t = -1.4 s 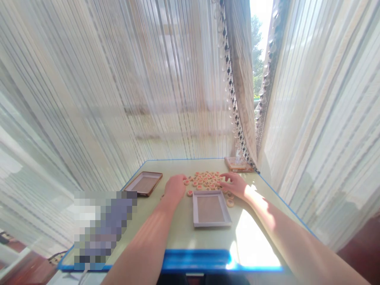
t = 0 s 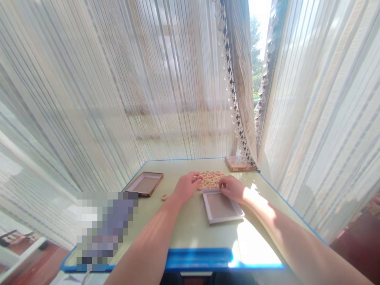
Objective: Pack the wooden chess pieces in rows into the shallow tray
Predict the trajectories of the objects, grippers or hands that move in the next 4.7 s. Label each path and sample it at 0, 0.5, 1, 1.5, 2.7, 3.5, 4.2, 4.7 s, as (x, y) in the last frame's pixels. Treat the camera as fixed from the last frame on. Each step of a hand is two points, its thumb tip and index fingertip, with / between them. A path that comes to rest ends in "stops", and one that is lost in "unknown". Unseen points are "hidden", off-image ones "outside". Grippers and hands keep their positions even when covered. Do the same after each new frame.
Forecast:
round wooden chess piece: hidden (209, 184) (210, 195) (208, 197) stops
left hand: (201, 179)/(201, 176) (208, 183)/(207, 185) (201, 185)/(202, 187) (203, 192)/(205, 194) (197, 182)/(201, 182) (200, 186)/(202, 189) (202, 187)/(202, 186) (199, 186)/(200, 183)
right hand: (223, 189)/(221, 190) (211, 189)/(208, 182) (210, 198)/(211, 197) (208, 200)/(207, 199) (207, 198)/(207, 200) (208, 197)/(206, 200) (210, 193)/(208, 196) (219, 190)/(215, 189)

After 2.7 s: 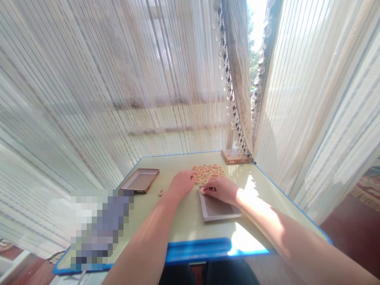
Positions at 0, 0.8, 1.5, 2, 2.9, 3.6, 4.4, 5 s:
round wooden chess piece: hidden hidden hidden hidden (208, 180) (208, 199) stops
left hand: (195, 177)/(198, 176) (198, 180)/(199, 183) (199, 181)/(199, 180) (196, 180)/(197, 177) (208, 182)/(208, 175) (197, 184)/(199, 188) stops
right hand: (205, 191)/(204, 194) (205, 191)/(204, 194) (207, 187)/(206, 190) (216, 183)/(213, 183) (213, 183)/(209, 181) (212, 198)/(210, 201) (206, 200)/(205, 202) (210, 187)/(208, 189)

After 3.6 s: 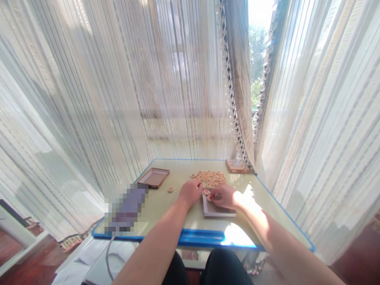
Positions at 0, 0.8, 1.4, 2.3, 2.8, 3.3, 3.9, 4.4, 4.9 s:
left hand: (201, 185)/(202, 189) (201, 187)/(201, 192) (202, 186)/(201, 191) (202, 188)/(202, 191) (199, 187)/(203, 190) (200, 187)/(204, 190) (200, 186)/(203, 190) (201, 186)/(204, 190) (196, 183)/(202, 179)
right hand: (213, 198)/(211, 200) (207, 198)/(207, 200) (212, 188)/(210, 190) (217, 180)/(216, 180) (207, 193)/(206, 192) (215, 191)/(211, 195) (219, 183)/(214, 182) (218, 182)/(215, 183) (214, 186)/(212, 186)

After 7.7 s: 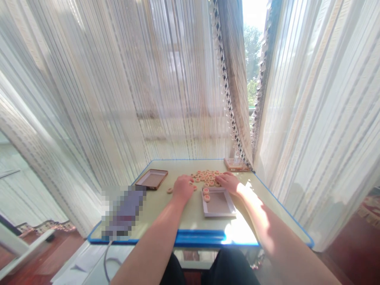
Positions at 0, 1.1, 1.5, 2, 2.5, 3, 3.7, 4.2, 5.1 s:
round wooden chess piece: (195, 188) (194, 186) (195, 185) (202, 184) (205, 183) (206, 184) (207, 196) stops
left hand: (189, 186)/(193, 183) (196, 185)/(198, 183) (197, 186)/(196, 185) (205, 186)/(206, 180) (206, 186)/(208, 184) (204, 186)/(207, 184) (197, 187)/(201, 187) stops

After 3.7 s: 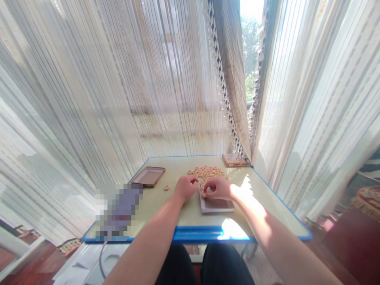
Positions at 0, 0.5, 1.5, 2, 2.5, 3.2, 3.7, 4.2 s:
left hand: (195, 183)/(199, 183) (194, 183)/(197, 184) (193, 181)/(198, 182) (191, 176)/(196, 176) (192, 178)/(196, 177) (190, 178)/(194, 179) stops
right hand: (205, 195)/(206, 193) (207, 195)/(206, 192) (214, 172)/(213, 176) (213, 170)/(211, 176) unknown

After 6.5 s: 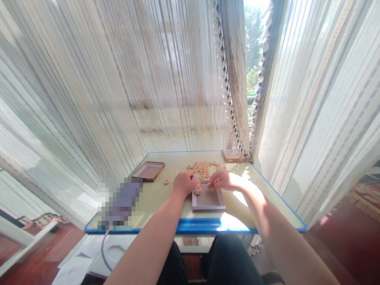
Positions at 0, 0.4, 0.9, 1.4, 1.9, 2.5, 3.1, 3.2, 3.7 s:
round wooden chess piece: (211, 187) (210, 192) (207, 193) (204, 197) (201, 197) (199, 197) stops
right hand: (215, 187)/(210, 189) (213, 191)/(208, 191) (209, 197)/(207, 192) (206, 199)/(206, 194) (204, 199)/(206, 196) (200, 199)/(204, 199) (205, 193)/(203, 197) (204, 194)/(202, 197) (210, 178)/(206, 175)

